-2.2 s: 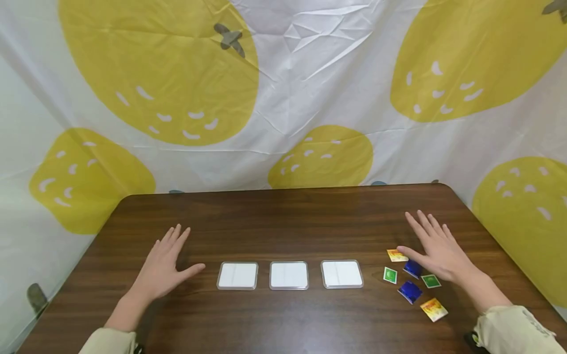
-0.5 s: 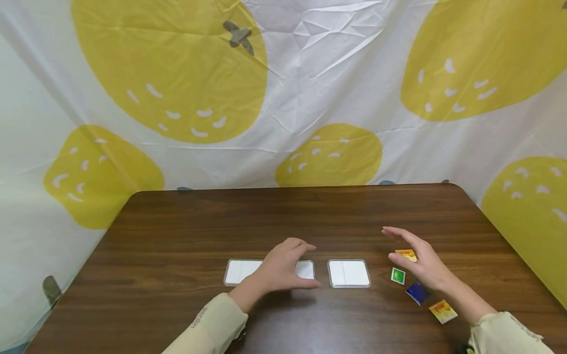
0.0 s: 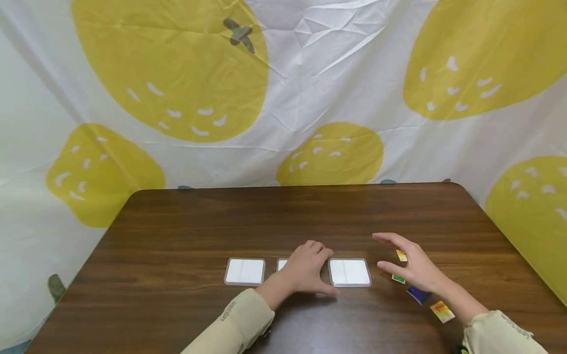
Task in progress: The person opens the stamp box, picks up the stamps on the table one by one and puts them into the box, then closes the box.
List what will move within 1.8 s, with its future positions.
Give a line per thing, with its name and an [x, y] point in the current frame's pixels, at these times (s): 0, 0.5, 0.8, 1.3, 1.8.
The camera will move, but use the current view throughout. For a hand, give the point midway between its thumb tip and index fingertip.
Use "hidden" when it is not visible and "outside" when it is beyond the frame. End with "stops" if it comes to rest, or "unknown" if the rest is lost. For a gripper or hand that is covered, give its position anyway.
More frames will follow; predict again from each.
right hand: [374, 245] [368, 250] [364, 252] [360, 262] [357, 267]

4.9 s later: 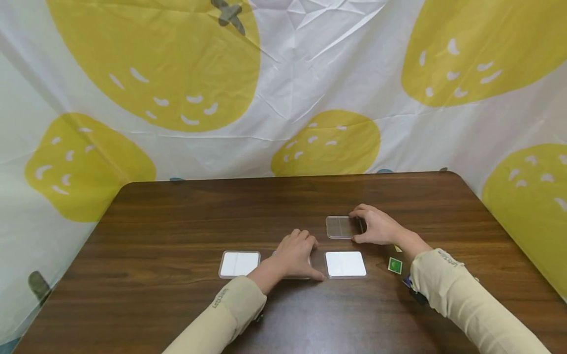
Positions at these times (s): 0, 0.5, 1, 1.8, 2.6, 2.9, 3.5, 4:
left hand: [320, 258] [308, 253] [294, 252] [279, 262] stops
right hand: [350, 224] [350, 222] [347, 226] [337, 237] [306, 257] stops

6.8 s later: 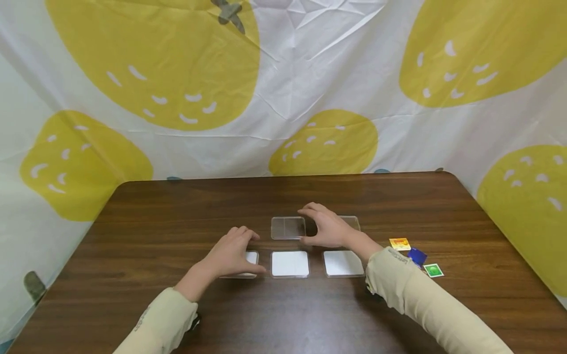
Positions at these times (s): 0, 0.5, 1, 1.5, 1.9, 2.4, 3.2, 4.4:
clear plastic lid: [248, 262] [248, 262] [248, 262] [248, 262] [238, 264] [237, 264] [237, 261] [243, 229]
left hand: [266, 251] [242, 255] [230, 262] stops
right hand: [301, 223] [297, 236] [285, 248] [266, 256] [259, 258] [256, 260] [254, 256] [259, 225]

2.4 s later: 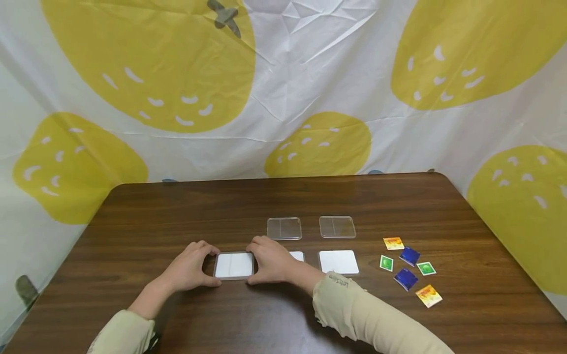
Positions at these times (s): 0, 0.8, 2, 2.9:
clear plastic lid: [234, 265] [234, 262] [239, 230] [239, 230]
right hand: [253, 261] [251, 257] [255, 226] [258, 223]

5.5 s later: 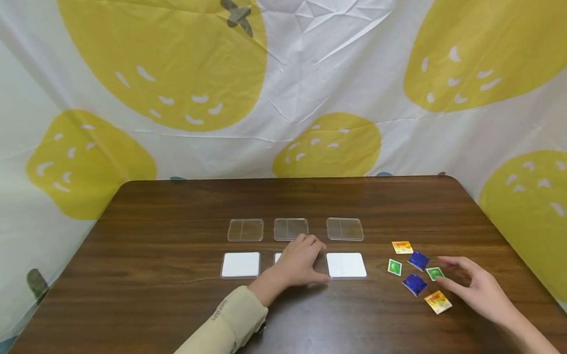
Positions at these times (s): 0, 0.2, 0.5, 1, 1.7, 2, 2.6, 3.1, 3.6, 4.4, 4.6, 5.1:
green stamp with white border: [435, 273] [435, 273] [435, 273] [435, 273] [434, 273] [434, 272] [436, 272] [436, 271] [418, 261] [364, 257] [359, 261] [355, 264]
right hand: [432, 264] [437, 263] [436, 264] [432, 266] [431, 266] [431, 266] [432, 265] [434, 261] [418, 250] [364, 246] [358, 250] [352, 253]

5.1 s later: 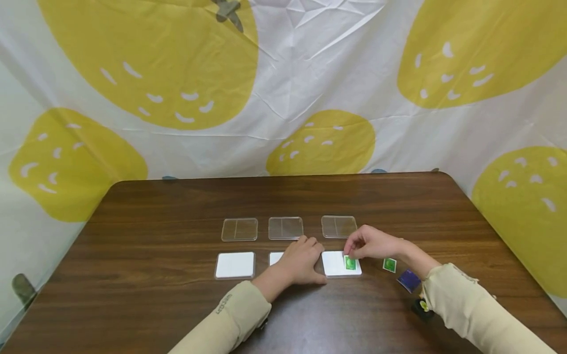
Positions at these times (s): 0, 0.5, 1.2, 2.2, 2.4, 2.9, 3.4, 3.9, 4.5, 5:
right hand: [347, 252] [346, 251] [347, 247] [397, 253] [400, 258] [396, 258] [393, 259] stops

